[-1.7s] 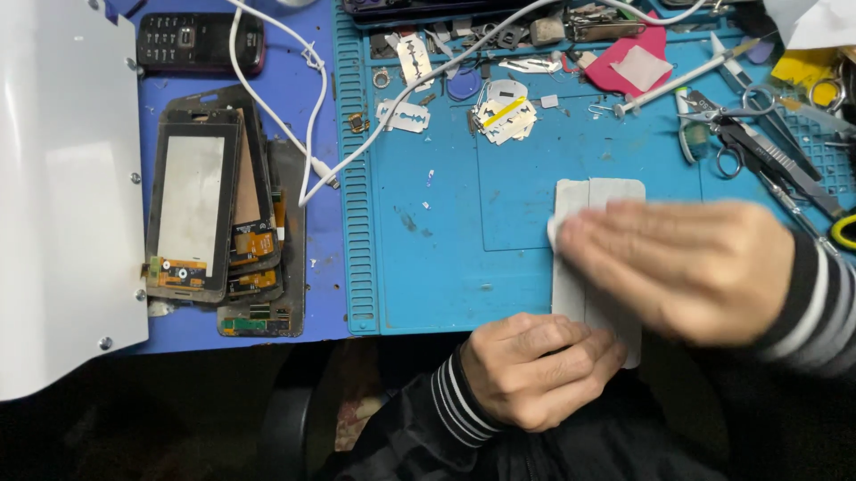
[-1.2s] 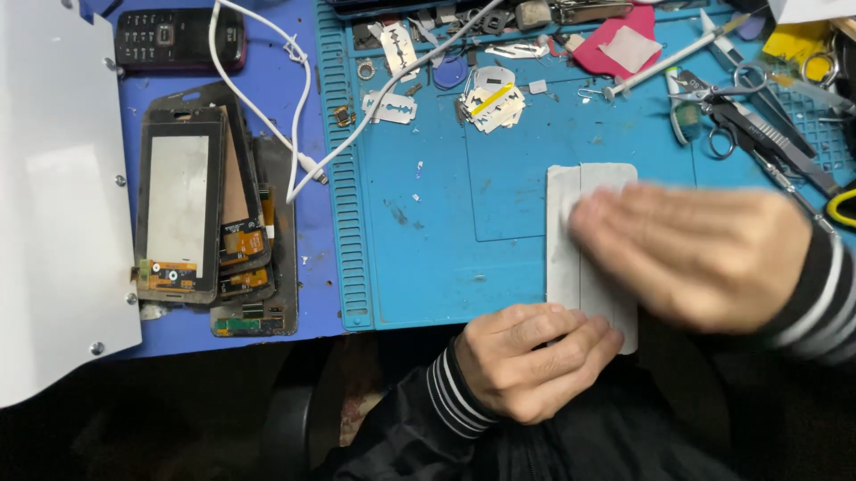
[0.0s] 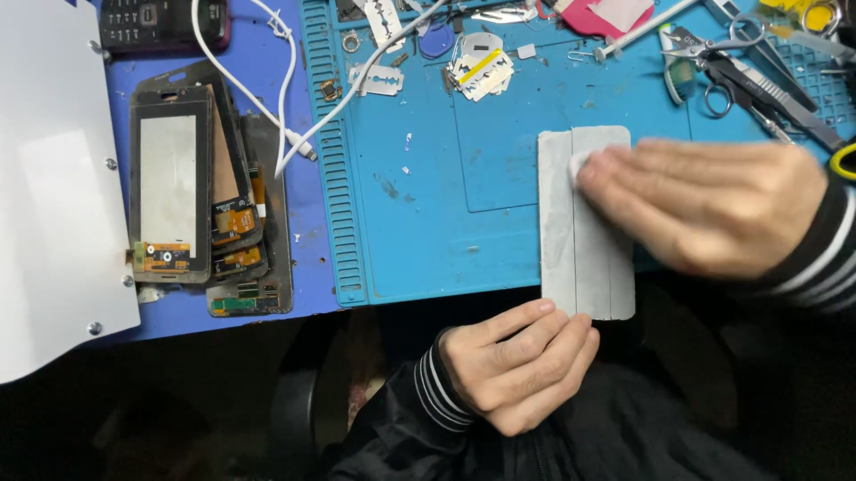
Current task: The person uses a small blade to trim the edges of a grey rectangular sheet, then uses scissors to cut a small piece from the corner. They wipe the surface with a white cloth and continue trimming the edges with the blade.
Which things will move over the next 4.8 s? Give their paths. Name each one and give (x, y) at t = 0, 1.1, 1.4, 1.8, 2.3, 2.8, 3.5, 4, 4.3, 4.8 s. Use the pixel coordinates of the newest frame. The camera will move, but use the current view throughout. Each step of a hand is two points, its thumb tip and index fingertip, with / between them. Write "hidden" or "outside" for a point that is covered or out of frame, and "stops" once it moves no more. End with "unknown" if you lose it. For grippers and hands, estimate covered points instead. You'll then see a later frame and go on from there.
phone screen covered with grey sheet: (586, 223) (594, 219) (596, 218) (600, 216) (598, 217) (597, 219) (607, 246) (615, 250) (620, 253) (525, 252)
small white scraper blade: (579, 170) (577, 293) (630, 195) (635, 212) (600, 275) (555, 282) (586, 276) (704, 149) (727, 159) (723, 170)
left hand: (585, 349)/(593, 339) (590, 335)/(602, 333) (599, 333)/(604, 334) (596, 335)/(603, 333) (595, 334)/(601, 332) (591, 341)/(603, 335) (586, 339)/(618, 334) unknown
right hand: (609, 260)/(574, 222) (641, 319)/(594, 269) (660, 293)/(619, 248) (669, 314)/(625, 269) (660, 303)/(618, 260) (617, 291)/(572, 251) (639, 296)/(597, 248) (741, 195)/(725, 158) (758, 195)/(754, 163) (752, 210)/(751, 174)

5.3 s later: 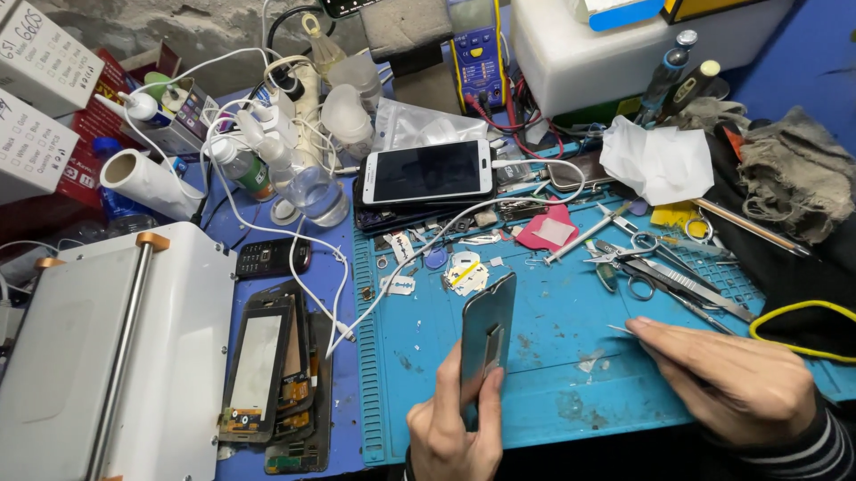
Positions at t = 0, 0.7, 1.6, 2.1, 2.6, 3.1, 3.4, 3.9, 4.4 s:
phone screen covered with grey sheet: (487, 341) (523, 375) (543, 403) (545, 403) (534, 391) (533, 392) (526, 388) (528, 392) (528, 407)
small white scraper blade: (621, 329) (622, 330) (623, 333) (595, 325) (598, 332) (590, 335) (571, 339) (544, 345) (547, 358)
left hand: (497, 374)/(467, 334) (523, 443)/(507, 393) (584, 454)/(585, 446) (570, 447)/(580, 438) (554, 443)/(570, 425) (549, 442)/(566, 424) (540, 450)/(553, 448) (548, 448)/(551, 455) (548, 461)/(555, 461)
right hand: (657, 356)/(638, 329) (658, 356)/(638, 332) (658, 357)/(640, 332) (647, 363)/(606, 329) (642, 381)/(599, 345) (623, 374)/(595, 341) (606, 371)/(578, 347) (588, 401)/(550, 373) (607, 424)/(557, 394)

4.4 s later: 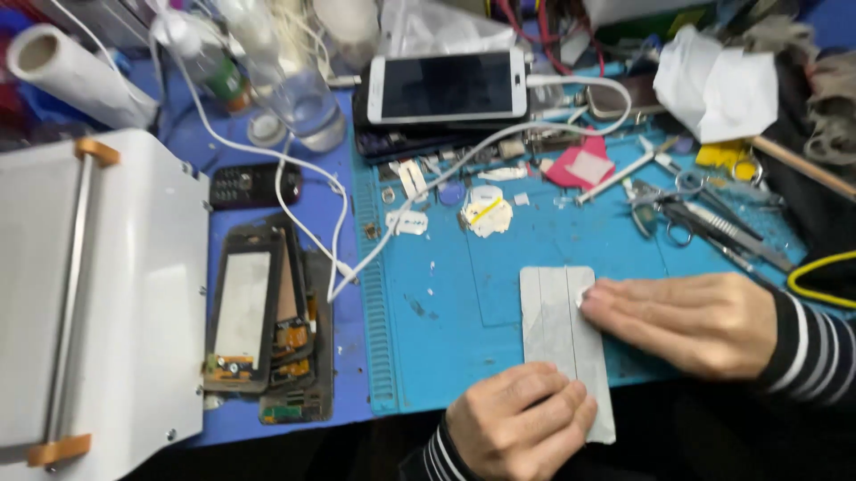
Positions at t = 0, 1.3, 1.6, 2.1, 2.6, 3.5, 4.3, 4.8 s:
phone screen covered with grey sheet: (564, 350) (566, 352) (565, 342) (553, 333) (556, 332) (563, 336) (566, 345) (567, 347)
small white scraper blade: (583, 298) (562, 306) (553, 338) (547, 293) (557, 313) (573, 270) (569, 310) (567, 315)
left hand: (589, 408)/(591, 405) (586, 397)/(590, 404) (583, 404)/(593, 396) (573, 387)/(578, 394) (574, 392)/(582, 392) (588, 392)/(589, 390) (587, 391)/(589, 399) (586, 389)/(592, 397)
right hand: (650, 370)/(592, 336) (606, 342)/(563, 317) (607, 366)/(558, 337) (596, 330)/(552, 302) (616, 350)/(567, 316) (610, 323)/(569, 301) (612, 345)/(570, 317) (615, 348)/(574, 318)

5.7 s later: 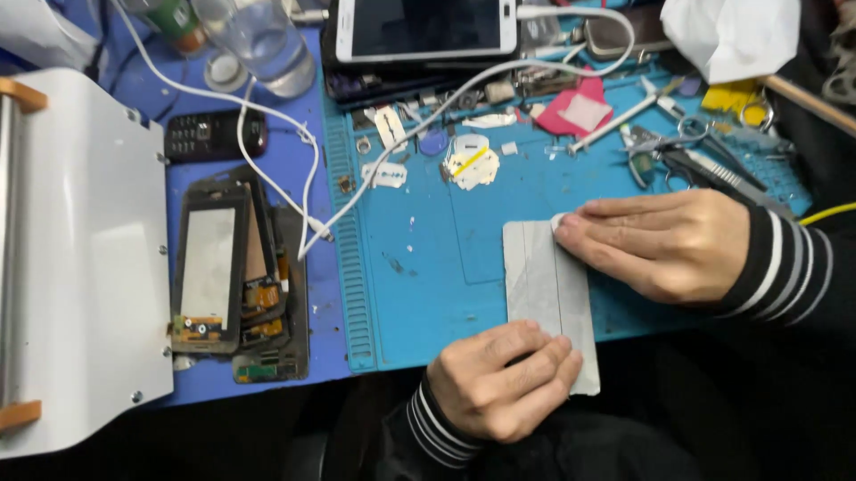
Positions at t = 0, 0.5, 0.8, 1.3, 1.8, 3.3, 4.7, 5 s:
small white scraper blade: (559, 224) (532, 234) (510, 295) (503, 307) (496, 293) (535, 308) (530, 234) (537, 295)
left hand: (571, 361)/(576, 361) (560, 366)/(566, 365) (556, 364)/(565, 365) (555, 359)/(555, 369) (552, 358)/(549, 373) (584, 355)/(578, 350) (573, 362)/(579, 359) (569, 363)/(586, 352)
right hand: (599, 294)/(556, 267) (576, 290)/(531, 265) (568, 324)/(520, 291) (559, 327)/(514, 297) (555, 315)/(509, 290) (578, 342)/(536, 309) (566, 284)/(531, 254) (577, 325)/(542, 284)

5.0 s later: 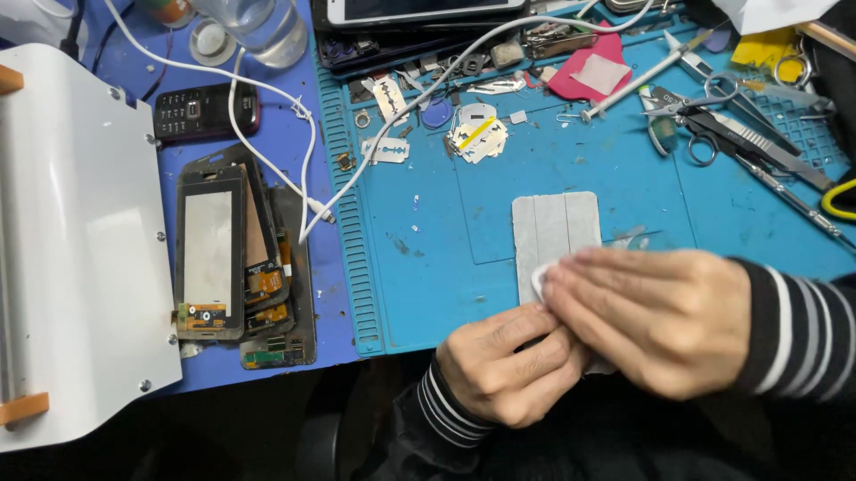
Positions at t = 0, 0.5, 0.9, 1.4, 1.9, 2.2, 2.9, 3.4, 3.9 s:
phone screen covered with grey sheet: (562, 278) (561, 281) (568, 294) stops
small white scraper blade: (542, 279) (556, 292) (569, 244) (574, 251) (574, 243) (565, 294) (581, 219) (615, 183) (654, 233)
left hand: (575, 351)/(593, 339) (582, 338)/(590, 342) (588, 340)/(590, 349) (590, 340)/(591, 350) (598, 345)/(600, 352) (589, 334)/(594, 345) (585, 339)/(592, 345) (585, 346)/(592, 349) (597, 347)/(594, 357)
right hand: (584, 311)/(547, 268) (616, 324)/(567, 282) (610, 286)/(573, 249) (624, 300)/(578, 261) (635, 301)/(581, 257) (638, 330)/(573, 283) (635, 278)/(586, 239) (660, 241)/(616, 203) (703, 293)/(655, 248)

